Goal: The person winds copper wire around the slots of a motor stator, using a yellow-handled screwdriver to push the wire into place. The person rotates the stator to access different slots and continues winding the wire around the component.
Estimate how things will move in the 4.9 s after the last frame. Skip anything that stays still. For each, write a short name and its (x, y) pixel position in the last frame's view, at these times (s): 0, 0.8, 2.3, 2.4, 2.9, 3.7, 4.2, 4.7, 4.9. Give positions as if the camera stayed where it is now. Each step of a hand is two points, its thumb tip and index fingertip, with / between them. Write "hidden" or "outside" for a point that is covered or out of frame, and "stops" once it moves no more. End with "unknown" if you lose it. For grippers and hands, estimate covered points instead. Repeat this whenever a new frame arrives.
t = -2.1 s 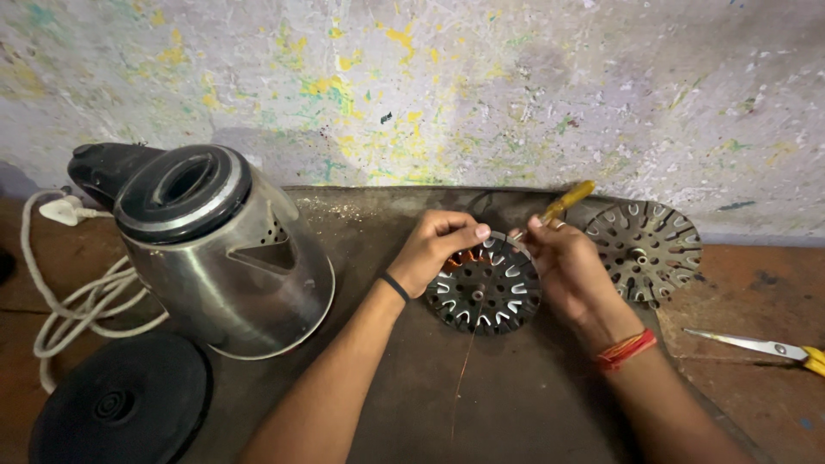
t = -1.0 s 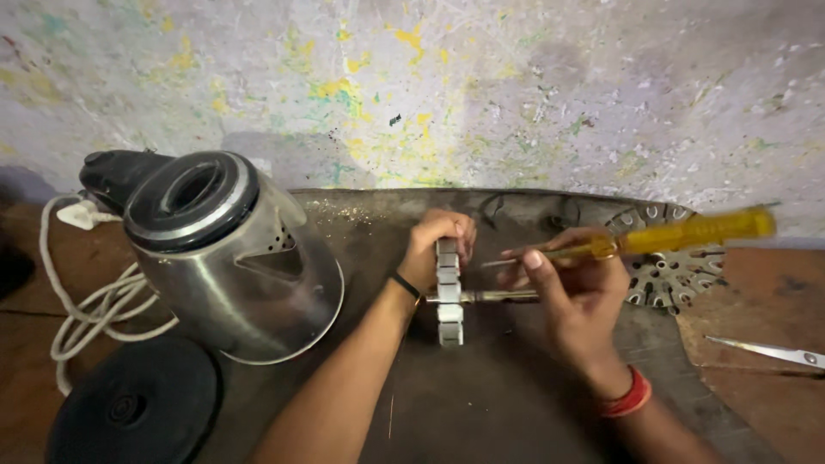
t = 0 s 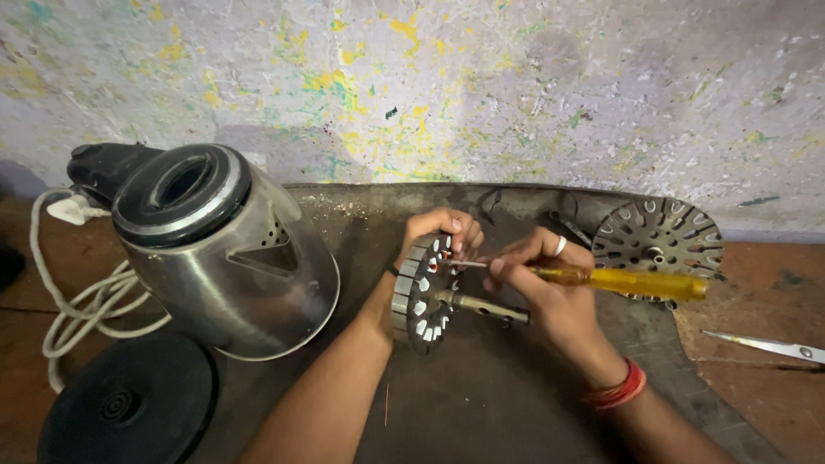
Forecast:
motor stator with copper coils and white slot liners: (423, 293) (435, 300) (485, 300) (484, 298) (478, 285) (474, 289) (476, 289) (482, 286) (485, 286)
yellow-handled screwdriver: (580, 276) (599, 269) (504, 241) (512, 246) (542, 266) (593, 300) stops
left hand: (453, 224)/(445, 251) (468, 232)/(458, 252) (507, 256)/(482, 244) (501, 251)/(477, 241) (491, 235)/(461, 233) (491, 225)/(481, 231) (483, 218)/(479, 221) (483, 251)/(493, 233) (487, 254)/(493, 236)
right hand: (502, 262)/(513, 267) (517, 267)/(533, 272) (528, 260)/(520, 250) (523, 271)/(516, 256) (514, 246)/(504, 227) (509, 233)/(498, 226) (508, 244)/(501, 228) (502, 259)/(497, 250) (502, 260)/(498, 254)

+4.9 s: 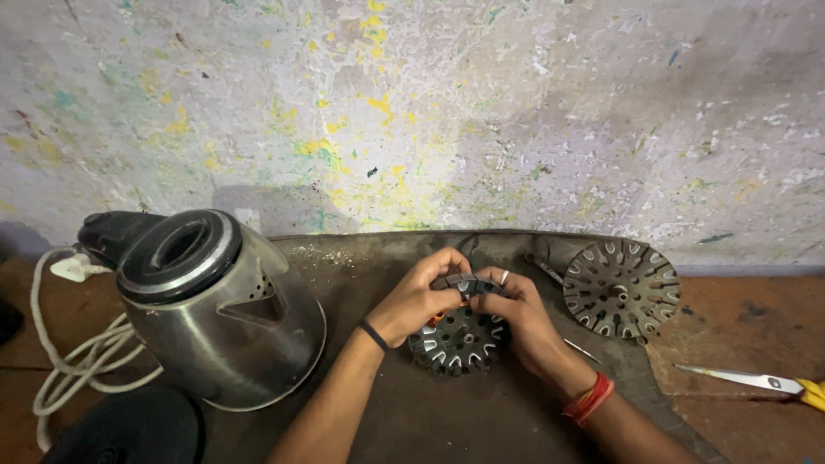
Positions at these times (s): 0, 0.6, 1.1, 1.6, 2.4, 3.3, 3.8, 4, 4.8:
thin copper wire: hidden hidden hidden hidden (485, 265) (480, 282) (478, 300) (477, 307) (473, 336)
left hand: (460, 298)/(465, 281) (457, 289)/(461, 276) (459, 285)/(461, 274) (464, 294)/(468, 278) (449, 286)/(470, 263) (438, 283)/(466, 275) (452, 297)/(470, 277) (458, 302)/(471, 281) (439, 265)/(445, 293)
right hand: (475, 303)/(471, 297) (479, 298)/(470, 287) (483, 320)/(470, 302) (468, 359)/(454, 351) (502, 266)/(508, 258) (484, 288)/(487, 281) (478, 294)/(481, 286) (476, 296)/(480, 288) (485, 310)/(483, 303)

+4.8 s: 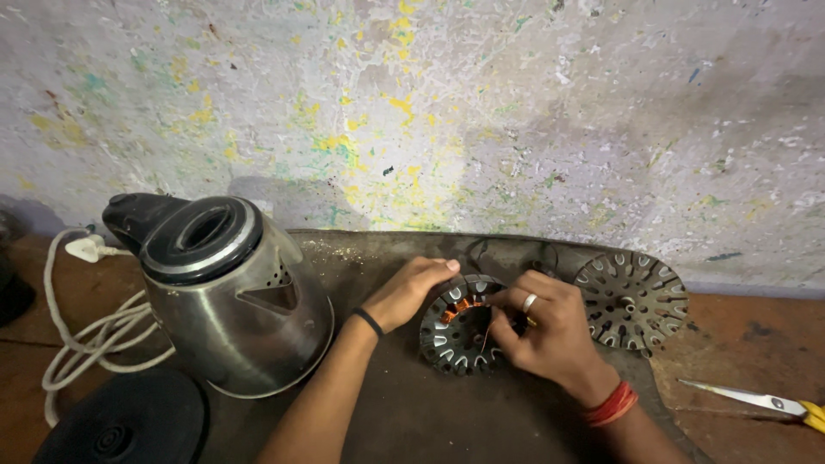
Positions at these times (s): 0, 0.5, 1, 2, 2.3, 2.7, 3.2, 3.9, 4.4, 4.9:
thin copper wire: (486, 336) (490, 340) (513, 334) (466, 375) (449, 389) (421, 451) (417, 429) (411, 402) (466, 349) (451, 361)
left hand: (454, 264)/(457, 293) (458, 267)/(476, 279) (465, 277)/(473, 291) (486, 303)/(480, 282) (486, 309)/(483, 286) (483, 306)/(480, 287) (478, 290)/(478, 285) (470, 281)/(477, 284) (472, 280)/(479, 281) (471, 289)/(493, 289)
right hand: (499, 311)/(497, 304) (496, 317)/(500, 316) (511, 306)/(518, 321) (460, 355)/(459, 352) (457, 389)/(441, 371) (436, 433)/(425, 415) (474, 418)/(446, 405) (464, 387)/(450, 378) (457, 444)/(451, 438) (486, 350)/(474, 336)

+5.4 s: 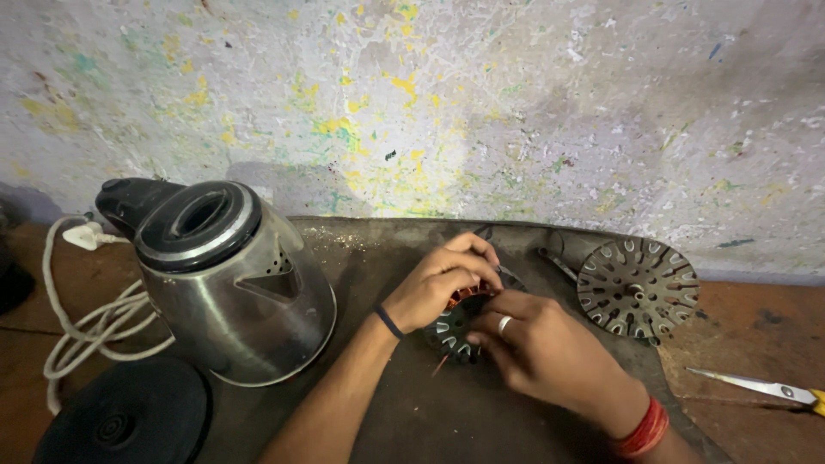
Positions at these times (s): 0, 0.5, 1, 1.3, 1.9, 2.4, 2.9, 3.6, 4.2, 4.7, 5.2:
thin copper wire: (441, 363) (417, 453) (494, 295) (498, 300) (490, 300) (479, 311) (476, 318) (478, 357) (466, 381) (492, 335) (442, 408)
left hand: (474, 280)/(494, 289) (486, 312)/(502, 294) (468, 262)/(499, 241) (464, 264)/(489, 257) (464, 256)/(490, 251) (456, 254)/(477, 246) (471, 253)/(474, 260) (486, 275)/(483, 270) (483, 295)/(487, 280) (479, 291)/(486, 286) (483, 291)/(489, 277)
right hand: (481, 349)/(479, 335) (431, 446)/(434, 435) (507, 283)/(506, 266) (512, 282)/(508, 255) (509, 272)/(499, 258) (499, 283)/(490, 260) (501, 282)/(488, 276) (499, 305)/(491, 288) (518, 310)/(505, 291) (505, 339)/(510, 337) (487, 384)/(495, 376)

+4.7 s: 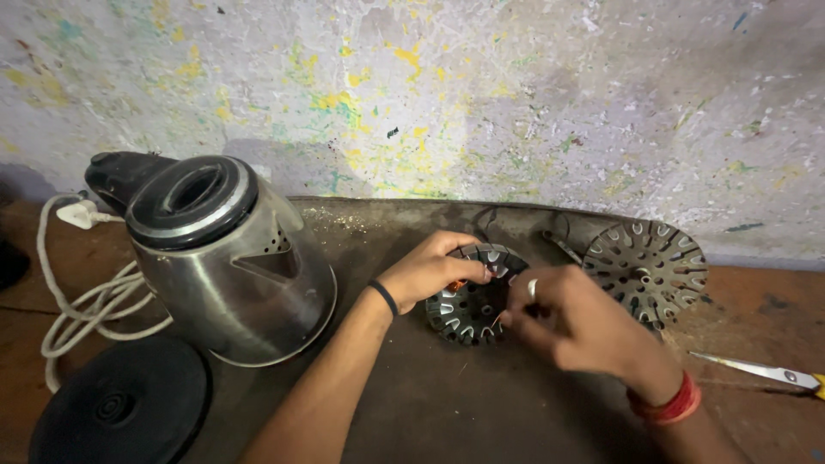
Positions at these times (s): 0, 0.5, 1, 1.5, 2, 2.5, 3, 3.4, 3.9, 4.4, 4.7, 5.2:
thin copper wire: (496, 320) (446, 392) (455, 374) (452, 354) hidden hidden hidden hidden hidden (658, 439) (685, 439) hidden
left hand: (484, 275)/(490, 270) (487, 276)/(494, 261) (496, 282)/(492, 262) (492, 272)/(496, 253) (498, 281)/(500, 252) (497, 271)/(498, 254) (503, 285)/(498, 253) (506, 279)/(501, 249) (504, 280)/(498, 249) (495, 246)/(501, 250) (483, 234)/(498, 247) (500, 263)/(503, 252)
right hand: (510, 323)/(516, 321) (491, 369)/(499, 361) (477, 394)/(491, 383) outside/(443, 447) (496, 431)/(497, 412) (545, 438)/(546, 425) (508, 356)/(510, 340) (592, 227)/(566, 230) (613, 339)/(573, 280) (535, 281)/(525, 261) (516, 295)/(499, 275) (512, 302)/(497, 289)

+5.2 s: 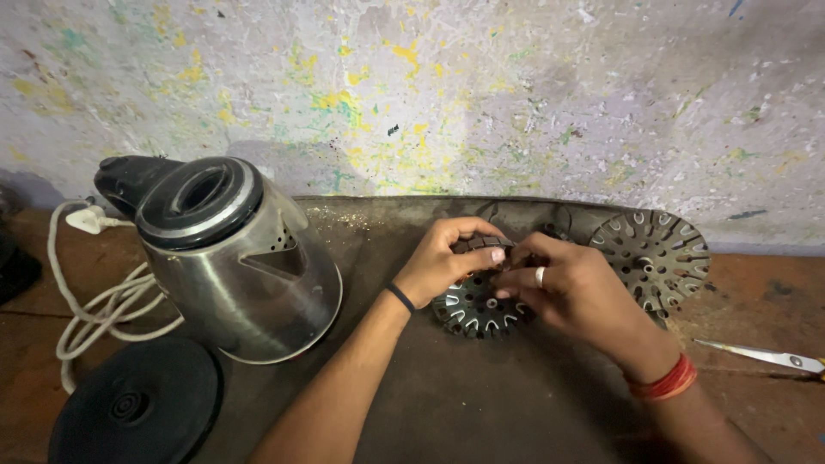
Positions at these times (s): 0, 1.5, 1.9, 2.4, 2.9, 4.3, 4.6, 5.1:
thin copper wire: hidden (598, 307) hidden hidden hidden (565, 361) (566, 375) (545, 349)
left hand: (500, 255)/(504, 244) (493, 240)/(506, 236) (491, 239)/(508, 234) (490, 237)/(505, 230) (480, 254)/(503, 256) (473, 223)/(485, 241) (477, 223)/(483, 246) (475, 219)/(482, 257)
right hand: (513, 293)/(498, 280) (477, 330)/(491, 330) (444, 453)/(472, 434) (494, 333)/(476, 306) (478, 365)/(463, 358) (520, 272)/(516, 262) (523, 281)/(517, 275) (518, 271)/(525, 272)

